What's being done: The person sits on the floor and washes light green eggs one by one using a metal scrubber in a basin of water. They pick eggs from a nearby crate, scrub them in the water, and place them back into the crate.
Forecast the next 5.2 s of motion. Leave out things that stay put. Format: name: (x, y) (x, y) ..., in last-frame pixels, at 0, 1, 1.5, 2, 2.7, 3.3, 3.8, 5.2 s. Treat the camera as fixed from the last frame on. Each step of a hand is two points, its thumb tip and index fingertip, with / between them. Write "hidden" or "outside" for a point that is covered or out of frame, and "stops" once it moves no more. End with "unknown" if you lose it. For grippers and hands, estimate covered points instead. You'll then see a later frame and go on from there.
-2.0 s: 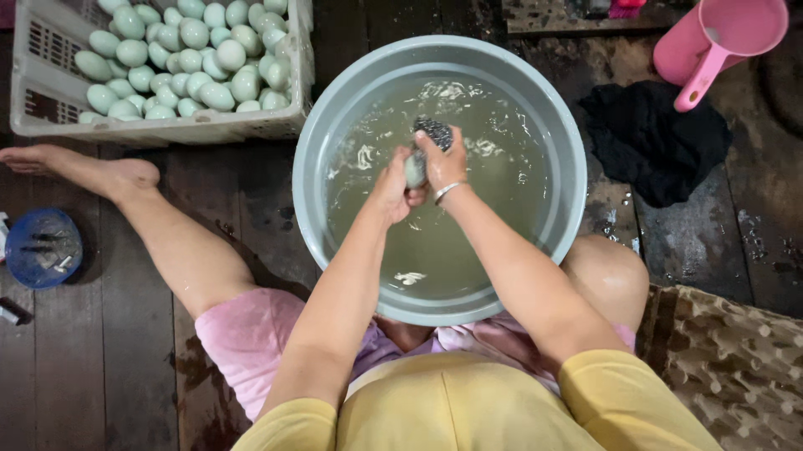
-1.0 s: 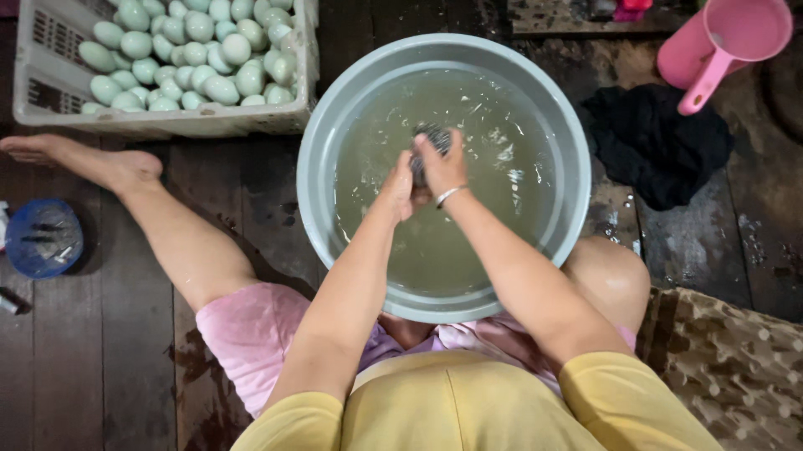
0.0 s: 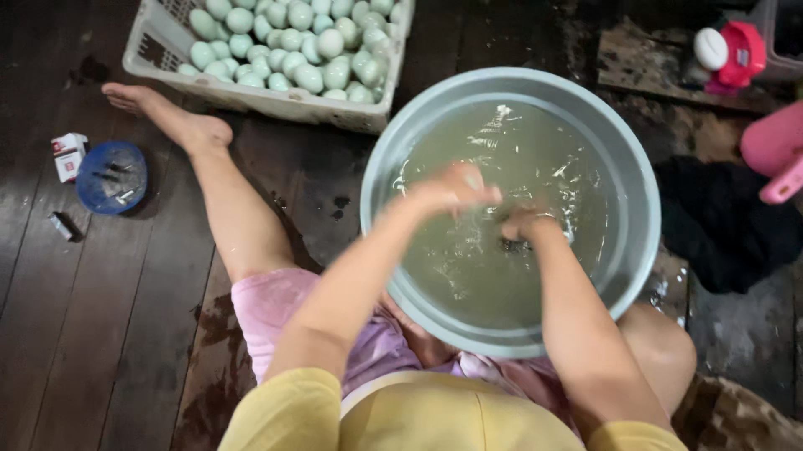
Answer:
metal scrubber: (514, 238) (504, 209) (506, 209) (516, 171) (497, 175) (520, 161) (497, 172) (522, 159)
left hand: (500, 192)/(480, 200) (267, 55)/(246, 42) (276, 26)/outside (487, 154)/(484, 172) (473, 159)/(481, 167) (470, 153)/(492, 174) (467, 142)/(493, 170) (496, 173)/(504, 184)
right hand: (488, 236)/(511, 223) (485, 221)/(511, 217) (483, 212)/(511, 213) (523, 142)/(508, 154) (479, 176)/(509, 164) (502, 161)/(526, 155) (472, 177)/(504, 161) (499, 161)/(526, 149)

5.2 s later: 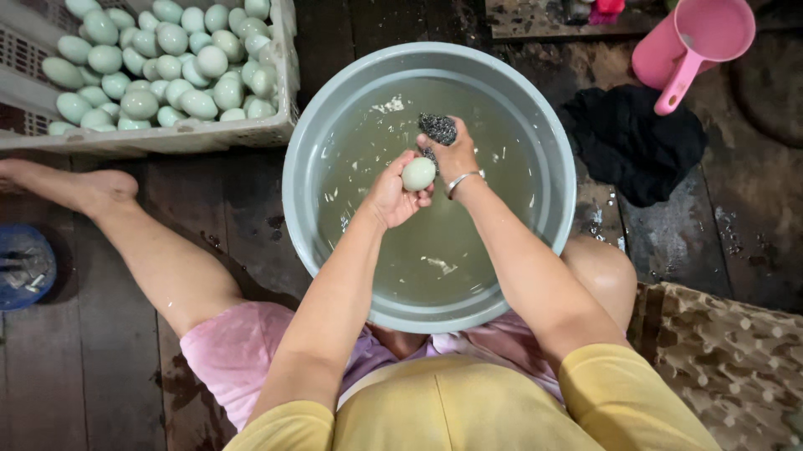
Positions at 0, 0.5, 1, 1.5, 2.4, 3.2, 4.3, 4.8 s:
metal scrubber: (437, 129) (410, 152) (414, 147) (434, 136) (416, 145) (422, 138) (434, 145) (436, 131)
light green egg: (418, 174) (413, 170) (409, 165) (405, 161) hidden (405, 170) (404, 167) (411, 170)
left hand: (412, 151)/(424, 159) (389, 141)/(412, 144) (399, 138)/(414, 139) (398, 141)/(394, 150) (389, 137)/(410, 141) (399, 145)/(416, 153) (391, 139)/(410, 155) (401, 147)/(413, 155)
right hand: (415, 137)/(438, 118) (390, 161)/(413, 132) (401, 144)/(412, 139) (425, 136)/(442, 136) (395, 153)/(414, 133) (400, 140)/(419, 126) (428, 159)/(444, 134) (421, 135)/(446, 131)

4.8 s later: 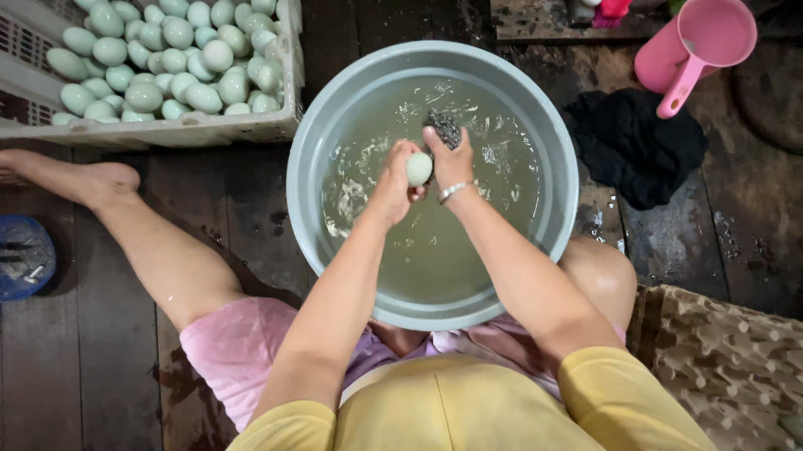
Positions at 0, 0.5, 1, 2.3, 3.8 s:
metal scrubber: (443, 130) (444, 131) (430, 132) (426, 136) (427, 154)
right hand: (428, 134)/(453, 130) (423, 140)/(452, 116) (409, 134)/(427, 126) (411, 135)/(446, 131) (427, 170)/(439, 144)

